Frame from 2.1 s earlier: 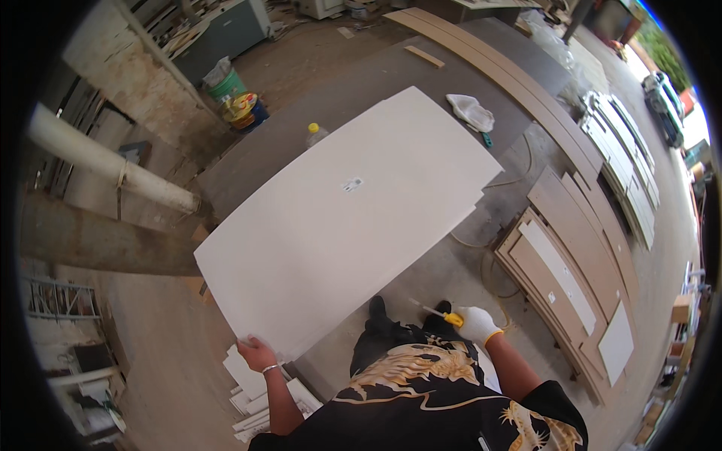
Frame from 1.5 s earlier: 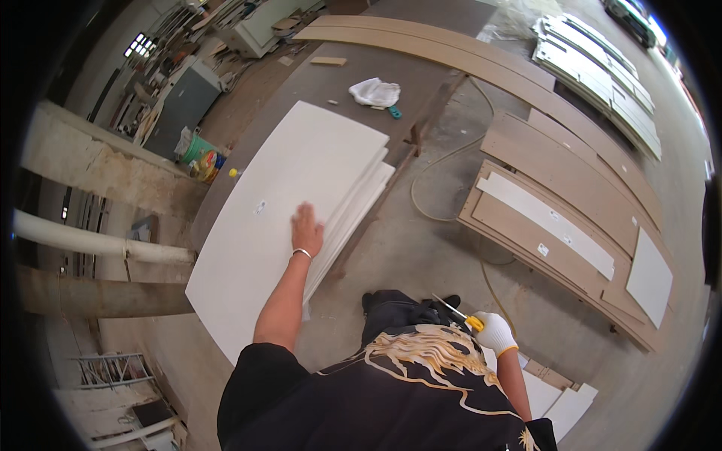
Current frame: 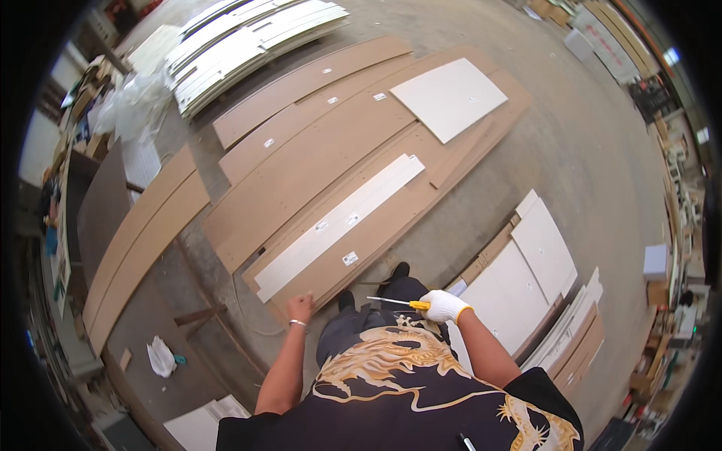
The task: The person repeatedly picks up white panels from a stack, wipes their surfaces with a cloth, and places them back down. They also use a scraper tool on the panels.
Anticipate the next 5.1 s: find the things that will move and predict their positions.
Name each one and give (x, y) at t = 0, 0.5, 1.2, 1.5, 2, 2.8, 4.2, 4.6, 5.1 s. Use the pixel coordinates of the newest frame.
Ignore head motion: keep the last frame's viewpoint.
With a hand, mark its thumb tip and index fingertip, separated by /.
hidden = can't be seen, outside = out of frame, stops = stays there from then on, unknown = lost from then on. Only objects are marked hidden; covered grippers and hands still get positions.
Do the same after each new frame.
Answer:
white panel with label: (449, 98) (449, 98) (453, 100) (456, 96) (431, 125) (398, 169) outside outside outside
yellow air blow gun: (420, 304) (465, 244) (473, 229) (493, 202) (473, 214) (480, 156) (232, 394) (241, 414) (306, 395)
left hand: (311, 294)/(311, 302) (394, 212)/(390, 214) (404, 122)/(400, 128) (405, 110)/(402, 119) (370, 164)/(370, 173) (361, 224)/(371, 237) outside outside outside
right hand: (421, 313)/(422, 311) (466, 245)/(465, 248) (472, 228)/(471, 230) (483, 202)/(482, 206) (475, 208)/(473, 209) (468, 155)/(465, 157) (240, 404)/(238, 400) (248, 425)/(249, 418) (304, 403)/(296, 396)

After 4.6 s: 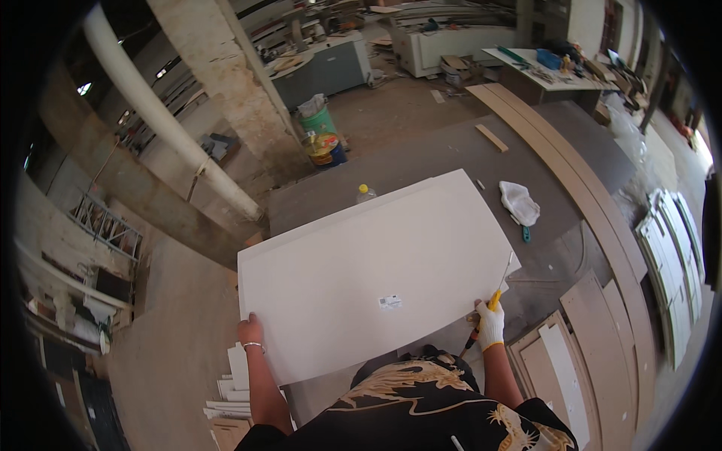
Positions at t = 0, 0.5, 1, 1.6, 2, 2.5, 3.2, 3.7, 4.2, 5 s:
yellow air blow gun: (494, 301) (495, 375) (488, 365) (536, 336) (533, 301) hidden hidden hidden hidden hidden
left hand: (253, 315)/(253, 326) (344, 314)/(340, 294) (453, 312)/(470, 286) (479, 300)/(477, 299) (477, 302)/(477, 298) (478, 303)/(480, 297) (477, 302)/(484, 297) (465, 317)/(477, 299) (474, 335)/(480, 310) (421, 300)/(419, 280)
right hand: (478, 302)/(483, 304) (484, 370)/(489, 361) (486, 369)/(484, 364) (533, 327)/(535, 328) (536, 300)/(537, 298) (520, 326)/(525, 324) (511, 350)/(514, 344) (527, 296)/(526, 288) (510, 222)/(509, 218) (521, 220)/(519, 216)

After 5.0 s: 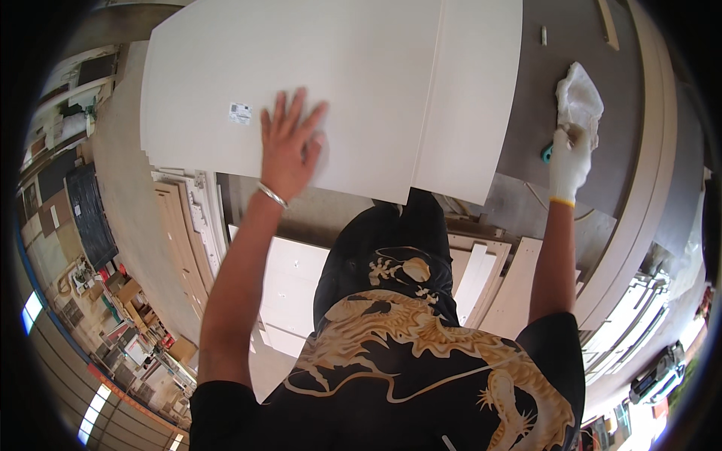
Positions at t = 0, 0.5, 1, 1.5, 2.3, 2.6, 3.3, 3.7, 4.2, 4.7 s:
teal scraper: (547, 152) (547, 152) (547, 152) (547, 152) (552, 138) (546, 141) (594, 217) (411, 185) (404, 199) (438, 102)
white cloth: (580, 104) (580, 104) (580, 104) (580, 104) (570, 101) (546, 114) (551, 155) stops
small white crayon stick: (566, 131) (428, 206) (434, 241) (522, 116) (520, 120) (520, 120) hidden hidden hidden hidden
left hand: (314, 134)/(323, 104) (283, 75)/(286, 46) (280, 75)/(284, 48) (275, 86)/(282, 55) (286, 90)/(290, 58) (298, 88)/(298, 57) (314, 93)/(318, 65) (288, 78)/(300, 51) (276, 78)/(284, 48) (273, 87)/(282, 54)
right hand: (560, 133)/(562, 125) (449, 216)/(432, 195) (459, 239)/(456, 226) (522, 123)/(529, 130) (557, 148)/(559, 128) (565, 165)/(557, 147) (575, 232)/(597, 208) (394, 224)/(413, 197) (376, 227)/(400, 210) (427, 128)/(439, 109)

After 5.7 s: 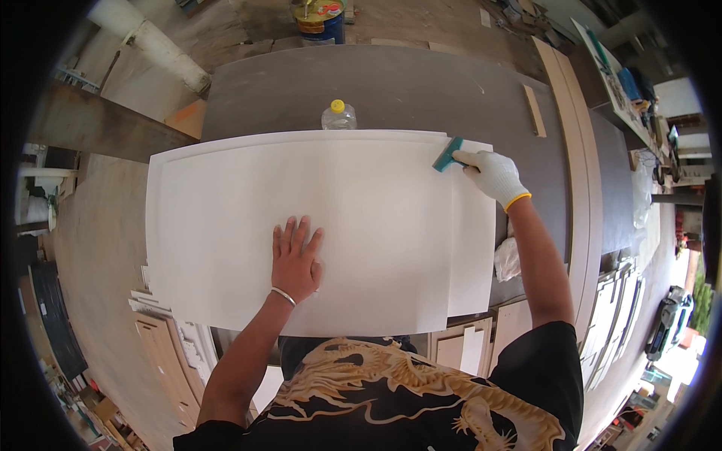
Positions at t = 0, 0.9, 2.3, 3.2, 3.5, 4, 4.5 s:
teal scraper: (450, 154) (342, 145) (184, 157) (184, 195) (182, 259) (190, 335) (225, 300)
left hand: (312, 260)/(319, 231) (339, 264)/(339, 231) (358, 259)/(362, 231) (287, 314)/(275, 287) (285, 307)/(275, 282) (287, 304)/(277, 282) (313, 340)/(306, 320)
right hand: (471, 167)/(458, 157) (366, 145)/(353, 143) (190, 144)/(188, 148) (187, 175)/(179, 192) (184, 237)/(177, 255) (186, 321)/(185, 330) (244, 298)/(225, 297)

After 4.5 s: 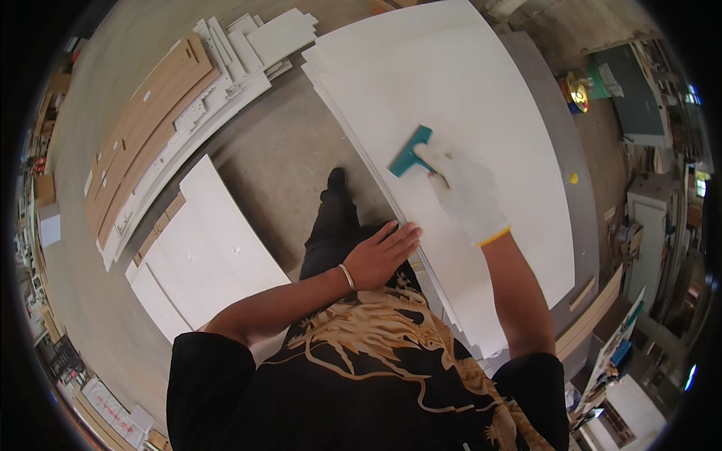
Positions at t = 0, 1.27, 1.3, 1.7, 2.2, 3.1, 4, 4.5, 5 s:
teal scraper: (413, 152) (329, 186) (355, 205) (423, 288) (436, 280) (446, 381) (522, 305) (516, 317) (516, 317)
small white crayon stick: hidden hidden hidden hidden hidden (509, 328) (506, 340) (504, 347) (471, 361)
left hand: (395, 258)/(416, 241) (317, 253)/(330, 249) (316, 246)/(331, 243) (404, 223)/(423, 225) (401, 256)/(428, 274) (432, 339)/(451, 340) (416, 339)/(430, 342) (446, 328)/(461, 337) (446, 324)/(457, 339)
right hand: (435, 177)/(421, 152) (333, 204)/(341, 183) (354, 222)/(367, 204) (412, 268)/(414, 259) (427, 257)/(424, 248) (440, 375)/(440, 368) (505, 307)/(510, 308) (497, 342)/(499, 340) (456, 356)/(464, 349)

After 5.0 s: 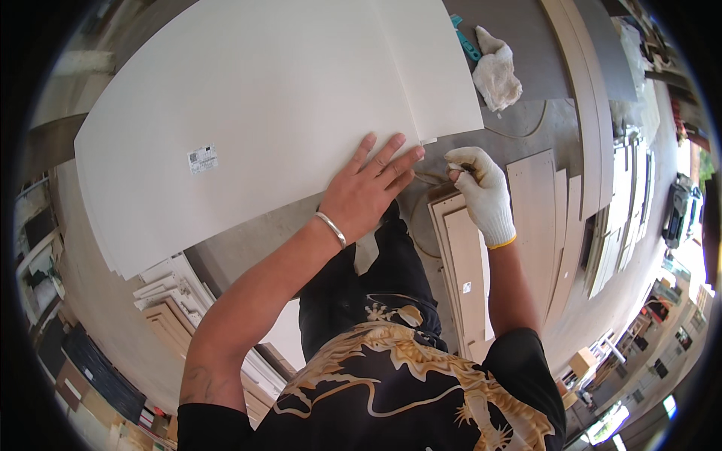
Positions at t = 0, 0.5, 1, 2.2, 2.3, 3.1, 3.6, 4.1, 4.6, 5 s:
small white crayon stick: (456, 167) (432, 157) (425, 157) (416, 163) (414, 163) (414, 166) (421, 161) (430, 156) (414, 166) (440, 152)
left hand: (380, 182)/(419, 168) (305, 55)/(313, 27) (305, 54)/(311, 26) (308, 51)/(312, 23) (308, 51)/(312, 24) (308, 51)/(312, 23) (308, 50)/(310, 24) (307, 51)/(310, 24) (308, 51)/(312, 24) (313, 52)/(315, 26)
right hand: (458, 174)/(449, 157) (440, 156)/(428, 149) (442, 159)/(427, 149) (443, 163)/(425, 155) (443, 163)/(424, 155) (444, 162)/(423, 158) (446, 161)/(429, 152) (452, 151)/(431, 145) (443, 158)/(421, 155) (452, 152)/(437, 142)

